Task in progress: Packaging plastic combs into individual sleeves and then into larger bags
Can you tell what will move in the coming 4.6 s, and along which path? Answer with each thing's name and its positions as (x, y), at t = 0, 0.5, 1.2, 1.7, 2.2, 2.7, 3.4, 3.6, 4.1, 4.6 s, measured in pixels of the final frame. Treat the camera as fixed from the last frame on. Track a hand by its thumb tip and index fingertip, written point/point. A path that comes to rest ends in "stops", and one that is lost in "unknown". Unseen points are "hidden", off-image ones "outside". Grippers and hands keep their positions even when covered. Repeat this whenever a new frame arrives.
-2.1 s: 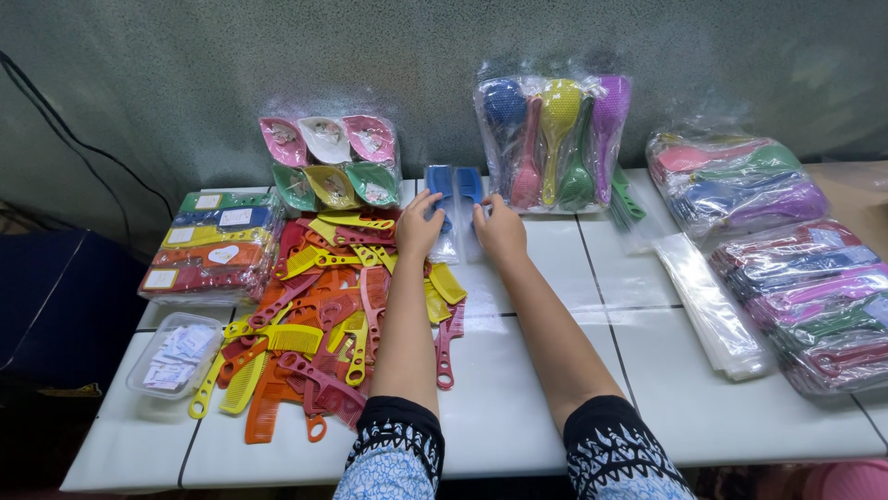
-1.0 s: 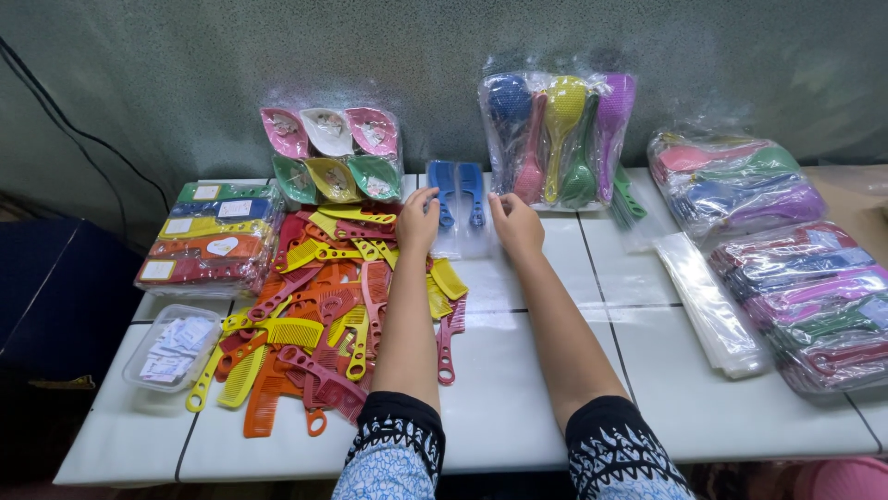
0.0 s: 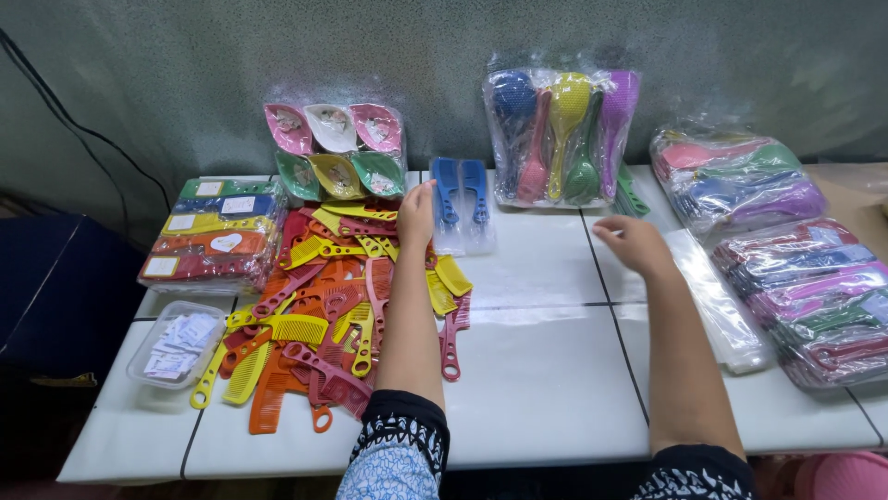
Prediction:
clear plastic sleeve: hidden (682, 262) (644, 263) (566, 272) (556, 275) (529, 264) (522, 257) (521, 261) (555, 251) (544, 234)
left hand: (427, 184)/(437, 181) (427, 185)/(436, 184) (433, 186)/(438, 184) (433, 187)/(436, 185) (424, 181)/(428, 172) (531, 224)/(533, 210) (526, 220)/(526, 218) (514, 208)/(513, 207) (411, 161)/(408, 152) (399, 254)/(367, 220)
right hand: (595, 232)/(595, 227) (665, 263)/(686, 257) (653, 208)/(645, 203) (564, 217)/(533, 225) (548, 231)/(519, 229) (544, 240)/(514, 237) (538, 243)/(512, 240) (534, 252)/(521, 254) (552, 233)/(543, 232) (545, 231)/(537, 231)

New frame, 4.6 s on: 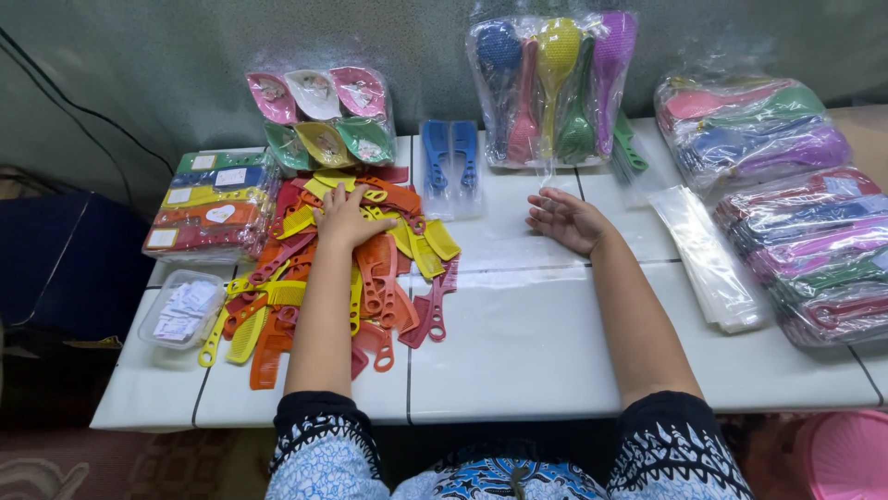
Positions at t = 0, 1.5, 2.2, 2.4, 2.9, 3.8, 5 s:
clear plastic sleeve: (548, 194) (552, 193) (551, 191) (551, 191) (552, 192) (555, 193) (542, 213)
blue plastic comb: hidden hidden hidden hidden (353, 354) (353, 335) (527, 220)
pile of red, orange and yellow combs: (337, 274) (342, 272) (341, 272) (345, 269) (348, 269) (350, 257) (350, 257)
left hand: (397, 220)/(366, 187) (346, 238)/(324, 232) (308, 328)/(244, 317) (336, 325)/(281, 314) (364, 330)/(332, 289) (360, 367)/(352, 355) (473, 182)/(476, 185)

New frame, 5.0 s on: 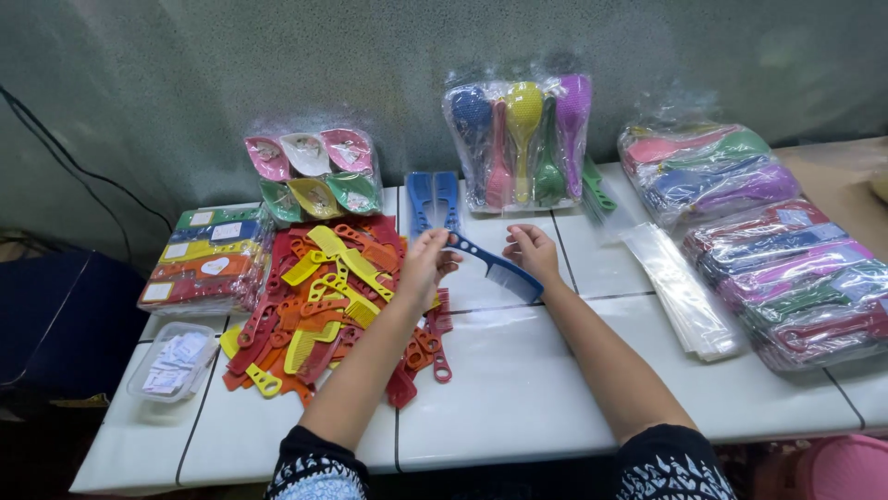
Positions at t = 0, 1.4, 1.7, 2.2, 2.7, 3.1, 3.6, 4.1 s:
clear plastic sleeve: (515, 257) (490, 258) (483, 262) (476, 261) (464, 259) (472, 261) (519, 255) (468, 296)
blue plastic comb: (495, 265) (454, 319) (448, 307) (449, 299) (452, 294) (463, 313) (434, 289) (436, 268)
left hand: (444, 233)/(448, 235) (472, 243)/(481, 243) (469, 235)/(464, 223) (467, 231)/(463, 229) (445, 220)/(447, 222) (461, 232)/(463, 234) (432, 210)/(424, 213) (397, 206)/(398, 210)
right hand: (512, 228)/(509, 226) (505, 242)/(496, 253) (496, 254)/(493, 275) (481, 265)/(485, 278) (465, 291)/(459, 287) (470, 272)/(471, 241) (535, 222)/(533, 225) (476, 293)/(463, 295)

